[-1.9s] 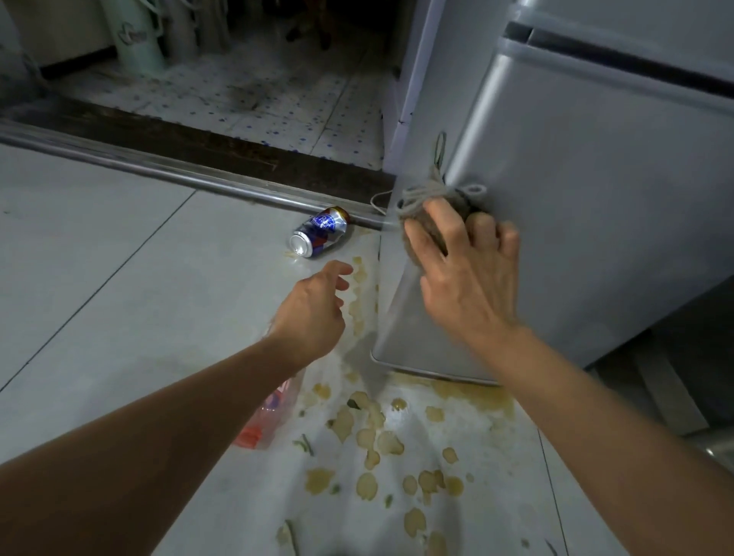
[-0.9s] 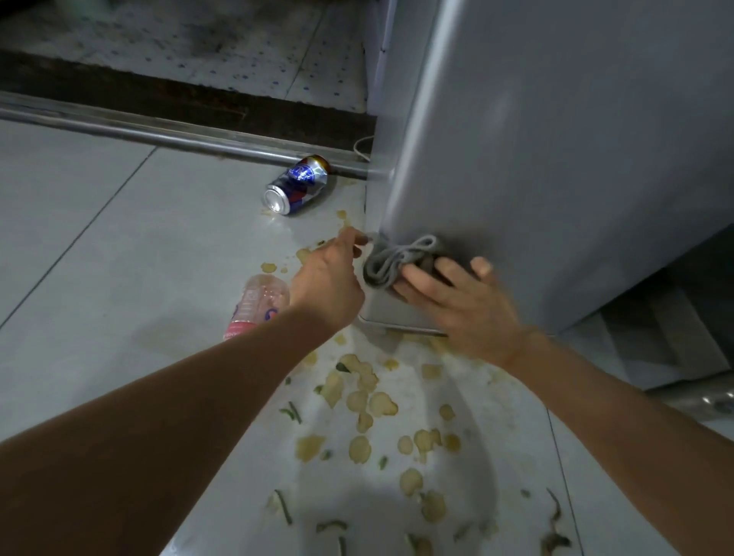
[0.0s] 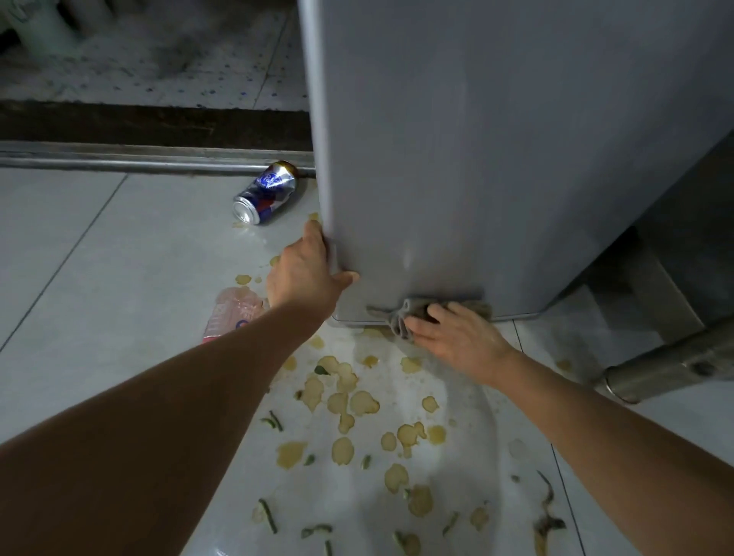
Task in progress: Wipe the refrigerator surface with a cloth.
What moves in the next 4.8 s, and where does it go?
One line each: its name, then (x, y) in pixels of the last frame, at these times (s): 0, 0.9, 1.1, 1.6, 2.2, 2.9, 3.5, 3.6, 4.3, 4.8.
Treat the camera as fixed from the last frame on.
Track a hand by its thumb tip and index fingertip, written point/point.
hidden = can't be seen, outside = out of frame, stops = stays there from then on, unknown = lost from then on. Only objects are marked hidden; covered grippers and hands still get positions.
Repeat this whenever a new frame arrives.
gray-brown cleaning cloth: (422, 316) (517, 267) (499, 309) (607, 235) (534, 316) (437, 327) (341, 327) (336, 326) (348, 352) (500, 277)
left hand: (358, 272)/(324, 245) (359, 272)/(328, 242) (357, 272)/(327, 242) (360, 272)/(329, 241) (360, 274)/(329, 241) (356, 273)/(327, 242) (313, 276)/(322, 258) (303, 279)/(325, 256) (274, 293)/(281, 258) (382, 196)/(404, 145)
right hand: (440, 338)/(408, 327) (520, 286)/(517, 276) (508, 333)/(502, 320) (589, 275)/(611, 243) (542, 320)/(565, 312) (446, 332)/(457, 319) (333, 327)/(350, 322) (316, 328)/(337, 320) (342, 341)/(357, 316) (518, 233)/(526, 234)

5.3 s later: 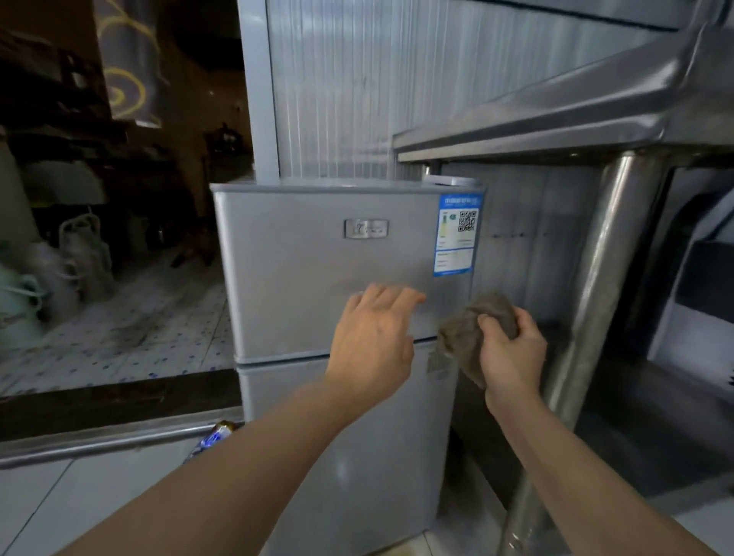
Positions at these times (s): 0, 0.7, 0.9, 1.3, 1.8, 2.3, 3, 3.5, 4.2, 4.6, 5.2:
gray-brown cleaning cloth: (471, 334) (481, 220) (478, 226) (469, 289) (462, 343) (450, 433) (442, 524) (443, 549) (289, 537) (73, 334) (111, 123)
left hand: (403, 337)/(420, 295) (427, 249)/(449, 188) (427, 252)/(449, 191) (423, 264)/(446, 209) (405, 356)/(437, 318) (406, 423)/(426, 398) (388, 504)/(407, 475) (359, 538)/(385, 502) outside/(164, 475) outside outside/(16, 65)
right hand: (482, 314)/(490, 299) (492, 193)/(486, 188) (489, 202)/(484, 193) (476, 270)/(474, 256) (470, 326)/(470, 312) (457, 420)/(452, 403) (446, 513)/(444, 498) (448, 528)/(452, 529) (293, 494)/(303, 484) (92, 293)/(127, 298) (132, 111)/(146, 114)

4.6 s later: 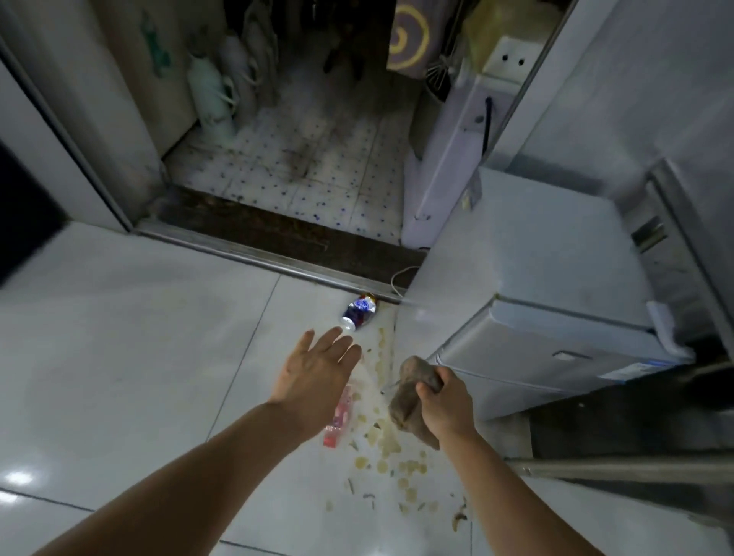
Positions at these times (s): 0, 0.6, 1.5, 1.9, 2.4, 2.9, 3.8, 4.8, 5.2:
gray-brown cleaning cloth: (413, 399) (444, 241) (475, 157) (495, 153) (491, 177) (505, 187) (511, 243) (505, 241) (506, 255)
left hand: (329, 379)/(361, 332) (354, 211)/(397, 178) (430, 117)/(461, 106) (453, 134)/(481, 127) (466, 154)/(494, 150) (467, 171)/(499, 164) (469, 214)/(502, 216) (471, 186)/(493, 194) (472, 182)/(494, 192)
right hand: (422, 380)/(426, 370) (460, 230)/(467, 230) (485, 157)/(485, 155) (487, 153)/(508, 154) (472, 184)/(490, 180) (480, 185)/(503, 184) (489, 240)/(511, 240) (478, 244)/(505, 241) (471, 260)/(505, 256)

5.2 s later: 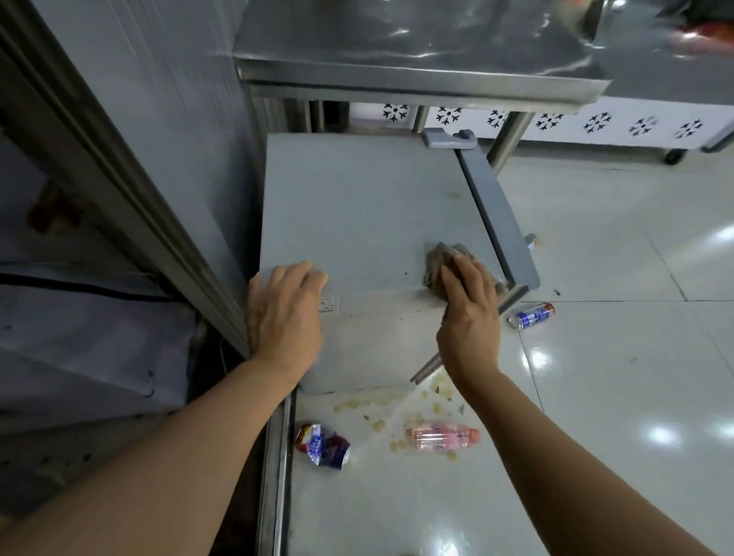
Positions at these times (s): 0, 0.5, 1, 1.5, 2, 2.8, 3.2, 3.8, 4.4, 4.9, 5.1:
gray-brown cleaning cloth: (452, 269) (444, 272) (445, 273) (421, 312) (342, 306) (289, 320) (291, 304) (389, 305) (455, 296) (500, 301) (508, 290)
left hand: (298, 313)/(318, 278) (300, 322)/(317, 283) (318, 314)/(321, 278) (318, 309)/(315, 279) (293, 330)/(253, 311) (266, 354)/(238, 332) (271, 353)/(248, 330) (317, 346)/(286, 326) (370, 333)/(373, 308) (421, 308)/(437, 280) (420, 307)/(434, 280)
right hand: (462, 311)/(451, 271) (453, 302)/(440, 271) (433, 286)/(436, 264) (419, 330)/(410, 312) (334, 329)/(319, 310) (289, 352)/(274, 334) (305, 327)/(274, 316) (381, 322)/(366, 305) (422, 308)/(442, 285) (477, 310)/(504, 285) (490, 302)/(517, 283)

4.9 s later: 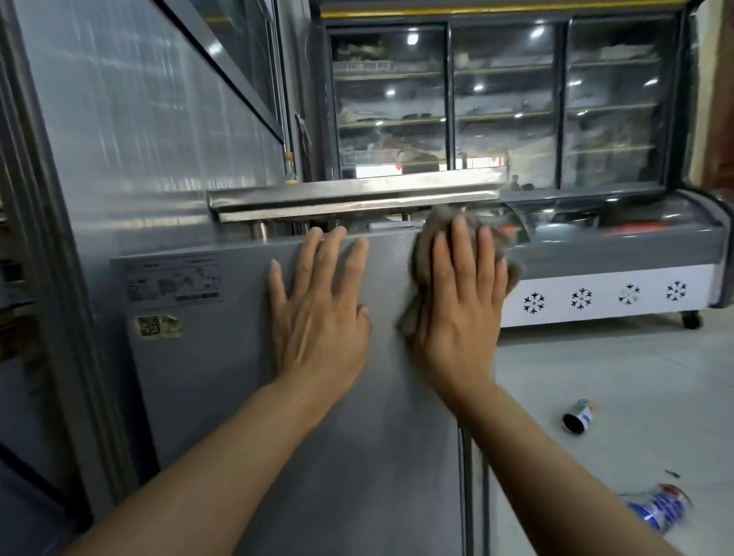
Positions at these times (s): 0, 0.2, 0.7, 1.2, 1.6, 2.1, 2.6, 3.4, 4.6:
gray-brown cleaning cloth: (454, 254) (461, 246) (463, 270) (463, 298) (465, 435) (405, 471) (317, 484) (259, 419) outside
left hand: (361, 312)/(357, 239) (360, 314)/(355, 243) (358, 313)/(351, 244) (363, 413)/(385, 341) (335, 479)/(365, 404) (305, 494)/(327, 422) (231, 535)/(235, 451) (188, 541)/(155, 468) outside
right hand: (433, 284)/(445, 228) (450, 276)/(467, 232) (452, 289)/(470, 247) (450, 316)/(471, 274) (448, 449)/(468, 410) (393, 512)/(382, 468) (320, 530)/(293, 491) (259, 452)/(233, 421) outside

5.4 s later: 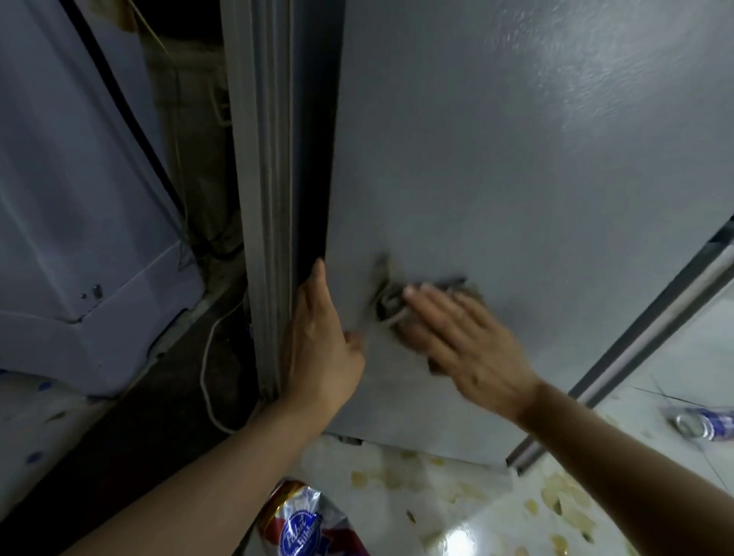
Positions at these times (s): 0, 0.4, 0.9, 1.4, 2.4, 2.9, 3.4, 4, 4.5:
gray-brown cleaning cloth: (419, 306) (447, 349) (513, 337) (662, 285) (569, 423) (595, 363) (534, 348) (427, 370) (391, 348)
left hand: (351, 329)/(318, 254) (369, 348)/(344, 265) (437, 366)/(465, 286) (492, 363)/(518, 291) (485, 404)/(512, 361) (449, 410)/(492, 368) (421, 393)/(456, 352) (345, 402)/(380, 341) (326, 379)/(317, 313)
right hand: (429, 334)/(400, 303) (461, 373)/(435, 354) (529, 361)/(505, 350) (649, 318)/(668, 285) (530, 428)/(568, 426) (584, 376)/(594, 370) (519, 371)/(522, 354) (440, 394)/(415, 370) (406, 375)/(378, 348)

